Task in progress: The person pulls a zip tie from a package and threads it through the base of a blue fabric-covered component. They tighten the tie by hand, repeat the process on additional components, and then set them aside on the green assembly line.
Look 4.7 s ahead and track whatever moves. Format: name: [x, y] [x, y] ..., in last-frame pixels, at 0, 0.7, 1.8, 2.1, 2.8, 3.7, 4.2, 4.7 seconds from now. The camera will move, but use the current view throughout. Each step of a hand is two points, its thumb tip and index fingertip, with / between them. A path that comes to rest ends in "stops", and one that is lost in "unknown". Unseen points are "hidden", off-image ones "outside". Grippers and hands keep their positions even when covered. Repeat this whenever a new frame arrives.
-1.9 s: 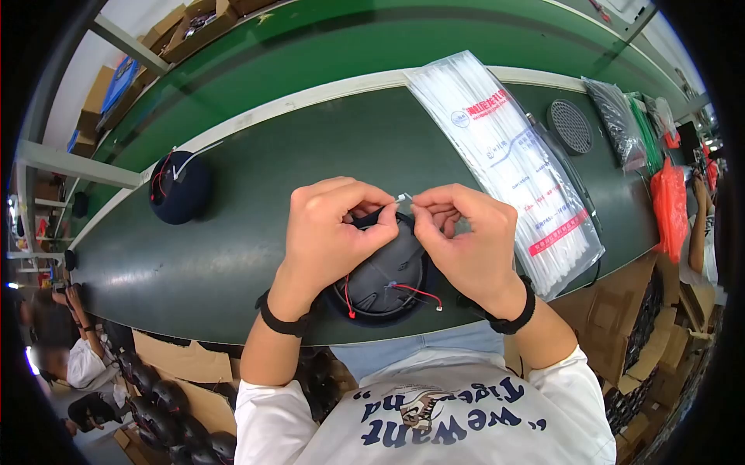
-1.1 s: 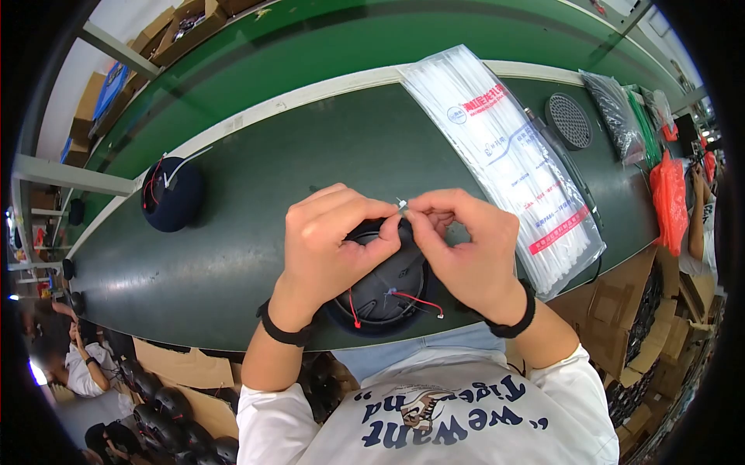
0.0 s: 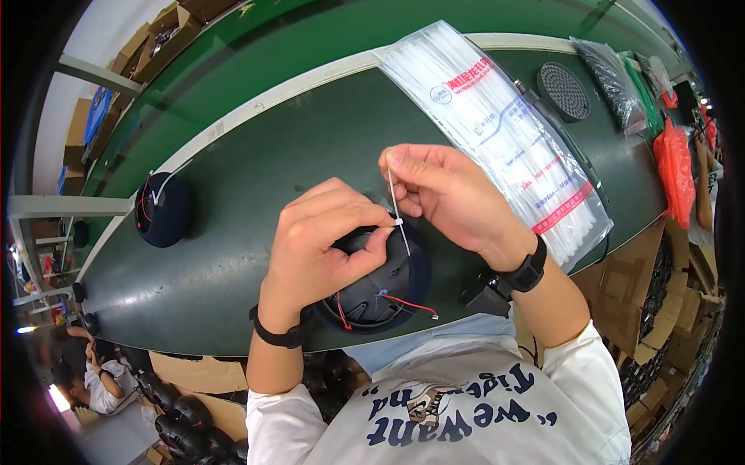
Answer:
blue fabric-covered round component: [372, 277] [369, 277] [362, 270] [364, 275] [366, 283] [359, 269] [365, 269] [367, 270]
white zip tie: [398, 219] [408, 228] [403, 304] [405, 304] [418, 302] [443, 287] [441, 282] [416, 295]
left hand: [374, 230]/[384, 216] [401, 333]/[330, 268] [402, 305]/[295, 250] [401, 303]/[310, 266] [406, 353]/[306, 254] [430, 298]/[424, 291] [420, 299]/[421, 292] [399, 327]/[304, 247]
right hand: [391, 158]/[377, 172] [395, 263]/[392, 225] [356, 276]/[324, 230] [362, 275]/[335, 243] [412, 273]/[409, 226] [453, 286]/[461, 282] [477, 260]/[483, 257] [397, 253]/[368, 223]

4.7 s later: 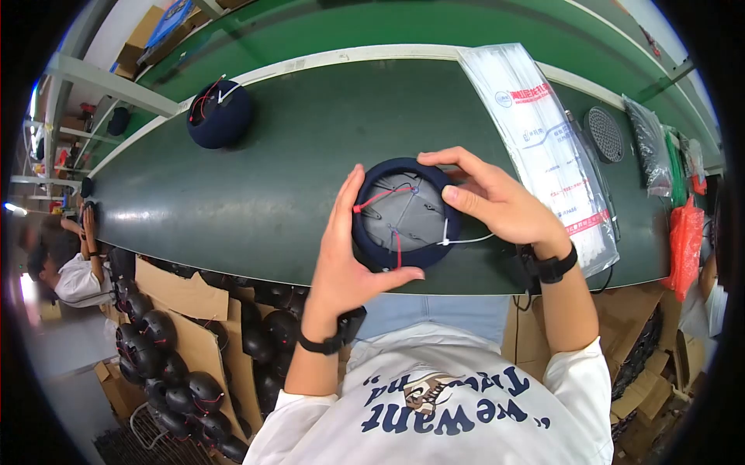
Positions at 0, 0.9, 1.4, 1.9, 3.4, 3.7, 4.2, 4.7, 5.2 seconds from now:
blue fabric-covered round component: [405, 215] [403, 206] [397, 208] [401, 210] [432, 202] [431, 204] [435, 206] [430, 209] [427, 205]
blue fabric-covered round component: [221, 114] [221, 114] [221, 114] [237, 117] [296, 177] stops
white zip tie: [448, 242] [426, 252] [428, 253] [423, 252] [451, 268] [455, 269] [462, 267] [451, 256] [447, 253]
left hand: [420, 274]/[361, 171] [438, 262]/[379, 155] [349, 254]/[301, 152] [254, 139]/[197, 92] [443, 263]/[471, 231] [441, 263]/[470, 231] [441, 270]/[448, 258] [464, 273]/[386, 167] [443, 254]/[373, 193]
right hand: [446, 194]/[426, 167] [429, 181]/[407, 157] [426, 213]/[422, 141] [420, 269]/[416, 155] [464, 283]/[464, 271] [466, 287]/[472, 275] [470, 284]/[480, 275] [456, 190]/[444, 150] [451, 206]/[442, 160]

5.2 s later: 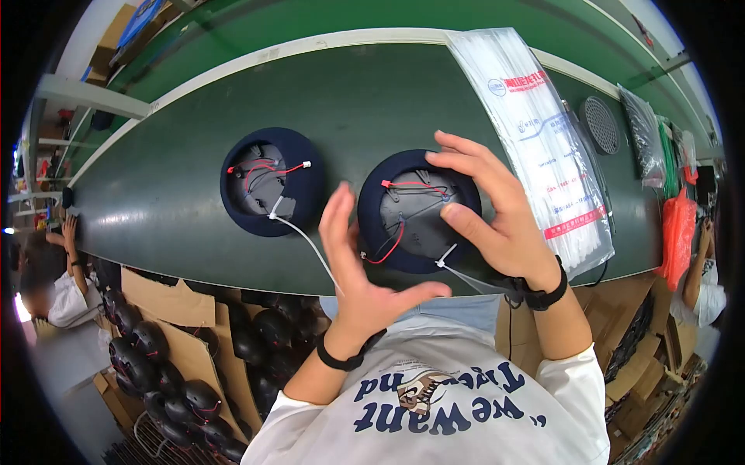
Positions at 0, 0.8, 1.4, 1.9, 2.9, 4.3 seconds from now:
blue fabric-covered round component: [419, 212] [423, 213] [424, 211] [426, 213] [483, 201] [458, 207]
white zip tie: [442, 264] [442, 263] [440, 263] [450, 257] [425, 92] [486, 251]
left hand: [437, 263]/[358, 200] [451, 286]/[374, 172] [446, 269]/[403, 170] [447, 271]/[382, 159] [375, 164]/[459, 160] [473, 257]/[500, 221]
right hand: [445, 212]/[435, 161] [451, 232]/[449, 154] [429, 227]/[420, 160] [449, 275]/[463, 184] [518, 261]/[548, 182] [496, 263]/[503, 259]

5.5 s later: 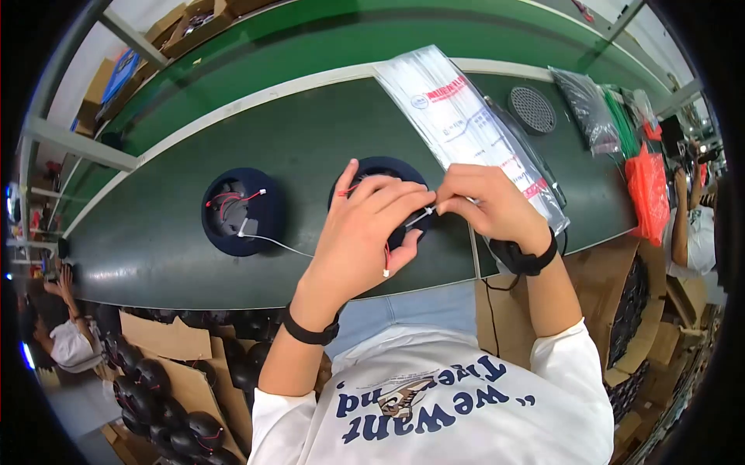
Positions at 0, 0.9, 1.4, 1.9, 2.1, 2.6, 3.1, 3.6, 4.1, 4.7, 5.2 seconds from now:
blue fabric-covered round component: [382, 203] [389, 206] [388, 212] [390, 210] [392, 210] [391, 209] [383, 215] [378, 214] [390, 197] [395, 218] [394, 223]
white zip tie: [428, 212] [435, 227] [415, 226] [413, 233] [418, 230] [420, 227] [421, 227] [361, 170] [331, 116] [435, 234] [430, 254]
left hand: [413, 234]/[425, 202] [411, 230]/[415, 225] [419, 251]/[380, 197] [419, 245]/[388, 187] [415, 248]/[394, 190] [415, 242]/[400, 189] [413, 257]/[395, 197] [384, 242]/[343, 177] [303, 177]/[390, 169] [419, 264]/[363, 207] [410, 278]/[370, 226]
right hand: [443, 208]/[445, 204] [457, 234]/[463, 231] [423, 238]/[428, 230] [414, 250]/[427, 252] [427, 238]/[435, 235] [423, 235]/[427, 227] [426, 228]/[421, 218] [461, 234]/[464, 169] [432, 220]/[446, 160] [519, 206]/[506, 168] [415, 211]/[421, 185]

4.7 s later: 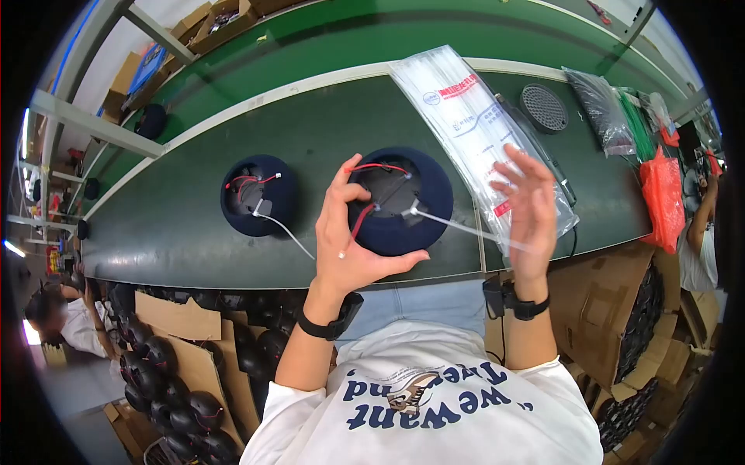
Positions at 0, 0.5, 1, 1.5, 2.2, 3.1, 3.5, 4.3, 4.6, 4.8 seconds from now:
blue fabric-covered round component: [398, 202] [402, 210] [397, 212] [401, 213] [370, 181] [369, 181] [366, 184] [303, 279] [275, 320] [273, 325]
white zip tie: [436, 219] [433, 241] [428, 246] [435, 246] [395, 217] [400, 217] [393, 217] [331, 327] [303, 369] [299, 371]
left hand: [421, 249]/[367, 189] [412, 263]/[375, 209] [410, 267]/[368, 209] [409, 270]/[371, 198] [275, 235]/[231, 217] [364, 251]/[347, 216] [381, 229]/[356, 200] [327, 342]/[287, 331] [303, 371]/[268, 372] [301, 377]/[263, 377]
right hand: [519, 194]/[508, 158] [418, 197]/[426, 173] [418, 176]/[434, 174] [431, 195]/[430, 169] [392, 160]/[398, 137] [390, 155]/[390, 137] [389, 162]/[394, 144] [300, 286]/[284, 234] [275, 339]/[253, 295] [271, 344]/[253, 297]

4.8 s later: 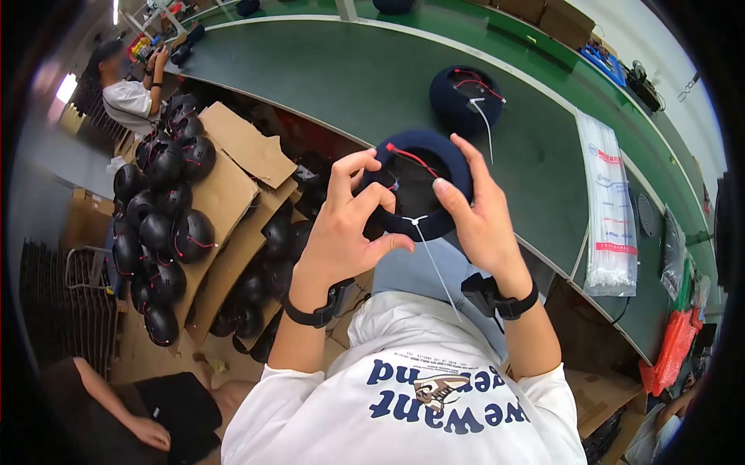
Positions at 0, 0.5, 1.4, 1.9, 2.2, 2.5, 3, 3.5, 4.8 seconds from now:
blue fabric-covered round component: [417, 186] [366, 123] [368, 81] [368, 81] [379, 78] [521, 34] [618, 169] [669, 228] [669, 228]
white zip tie: [421, 237] [378, 149] [375, 87] [375, 87] [364, 83] [477, 42] [575, 182] [640, 257] [640, 257]
left hand: [417, 244]/[383, 213] [373, 155]/[342, 130] [577, 212]/[586, 195] [493, 78]/[494, 58] [382, 100]/[363, 74] [513, 67]/[495, 29] [613, 186]/[623, 156] [592, 123]/[590, 116] [543, 89]/[540, 88]
right hand: [441, 184]/[453, 139] [535, 197]/[539, 172] [606, 218]/[617, 203] [592, 247]/[600, 219] [583, 250]/[592, 222] [589, 262]/[597, 234] [578, 255]/[593, 236] [584, 249]/[594, 234] [581, 246]/[595, 236]

